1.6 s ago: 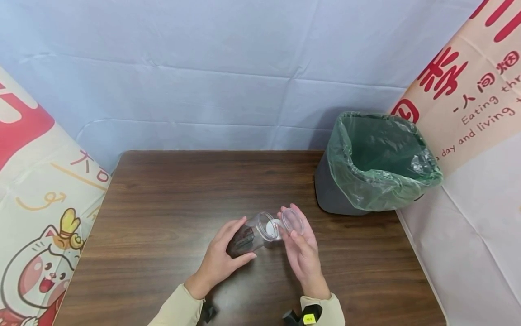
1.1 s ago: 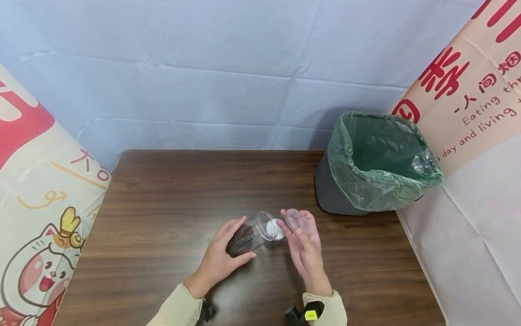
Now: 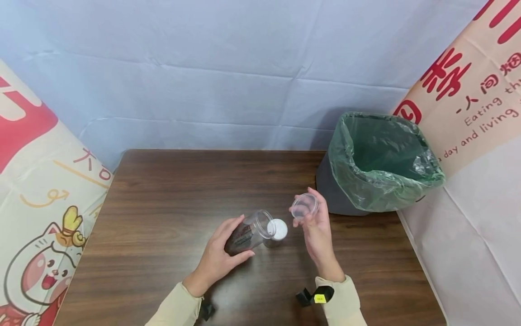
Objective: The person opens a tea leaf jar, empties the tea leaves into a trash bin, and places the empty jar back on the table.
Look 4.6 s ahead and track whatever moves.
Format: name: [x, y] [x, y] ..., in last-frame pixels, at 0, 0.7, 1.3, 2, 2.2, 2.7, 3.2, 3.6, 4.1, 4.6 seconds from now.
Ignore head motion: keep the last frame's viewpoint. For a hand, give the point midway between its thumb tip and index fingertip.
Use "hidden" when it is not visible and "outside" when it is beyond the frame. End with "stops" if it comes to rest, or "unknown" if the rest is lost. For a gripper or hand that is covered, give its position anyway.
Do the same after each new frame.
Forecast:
tall clear plastic jar: [249, 234] [248, 232] [247, 233] [247, 232] [247, 233] [246, 233] [244, 231] [240, 229] [234, 226] [233, 225]
clear round plastic lid: [304, 206] [291, 192] [279, 203] stops
left hand: [255, 235] [254, 234] [253, 235] [253, 234] [253, 235] [252, 235] [250, 234] [245, 231] [239, 227] [238, 226]
right hand: [314, 201] [297, 192] [284, 201] [283, 203] [283, 203] [291, 198] [309, 194] [323, 194] [399, 175] [458, 162]

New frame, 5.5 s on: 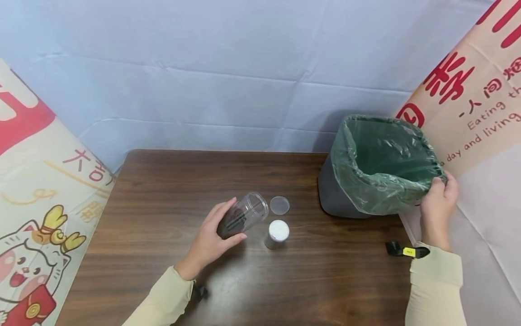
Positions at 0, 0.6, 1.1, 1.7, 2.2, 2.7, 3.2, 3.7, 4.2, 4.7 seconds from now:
tall clear plastic jar: [242, 216] [248, 200] [264, 175] [277, 156] [299, 147] [320, 137] [344, 135] [364, 135] [372, 136] [369, 138]
left hand: [247, 217] [252, 204] [263, 180] [278, 161] [301, 152] [320, 142] [343, 139] [361, 140] [373, 137] [371, 137]

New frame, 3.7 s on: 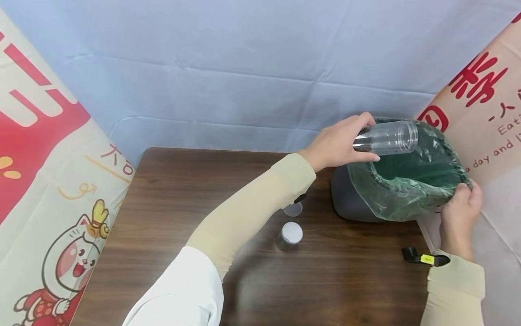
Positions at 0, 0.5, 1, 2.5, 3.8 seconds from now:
tall clear plastic jar: [386, 139] [394, 139] [391, 141] [390, 150] [398, 147]
left hand: [383, 143] [395, 140] [393, 141] [401, 145] [415, 143]

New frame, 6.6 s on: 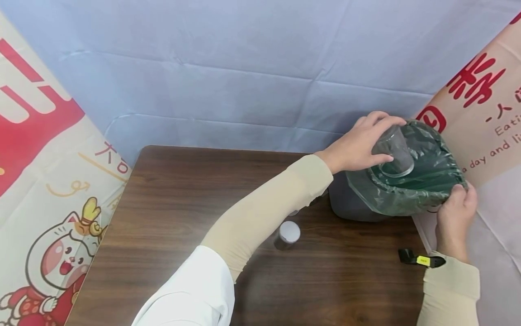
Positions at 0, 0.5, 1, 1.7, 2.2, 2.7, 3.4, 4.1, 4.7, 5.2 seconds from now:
tall clear plastic jar: [392, 150] [399, 150] [403, 149] [398, 145] [394, 140] [371, 131] [343, 127] [308, 129] [288, 142] [280, 151]
left hand: [405, 142] [400, 144] [396, 144] [392, 141] [385, 139] [363, 136] [343, 132] [314, 137] [296, 147] [289, 154]

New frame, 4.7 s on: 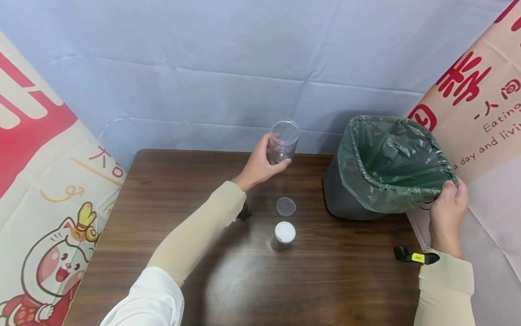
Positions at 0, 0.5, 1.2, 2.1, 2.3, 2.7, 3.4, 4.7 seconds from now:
tall clear plastic jar: [282, 143] [274, 152] [262, 170] [257, 188] [258, 188] stops
left hand: [289, 148] [282, 155] [271, 172] [265, 190] [265, 191] [265, 193] [265, 194] [257, 194]

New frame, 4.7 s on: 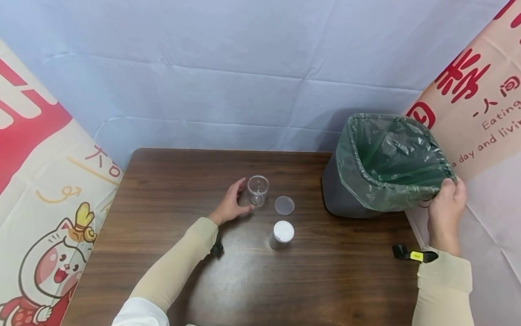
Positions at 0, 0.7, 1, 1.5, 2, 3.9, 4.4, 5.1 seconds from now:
small jar with white lid: [282, 235] [282, 235] [282, 235] [282, 235] [282, 235] hidden [280, 233] [263, 230]
left hand: [255, 193] [247, 202] [255, 213] [271, 220] [286, 229] unknown
right hand: [454, 175] [455, 175] [455, 175] [455, 175] [455, 175] [461, 173] [464, 174] [484, 189]

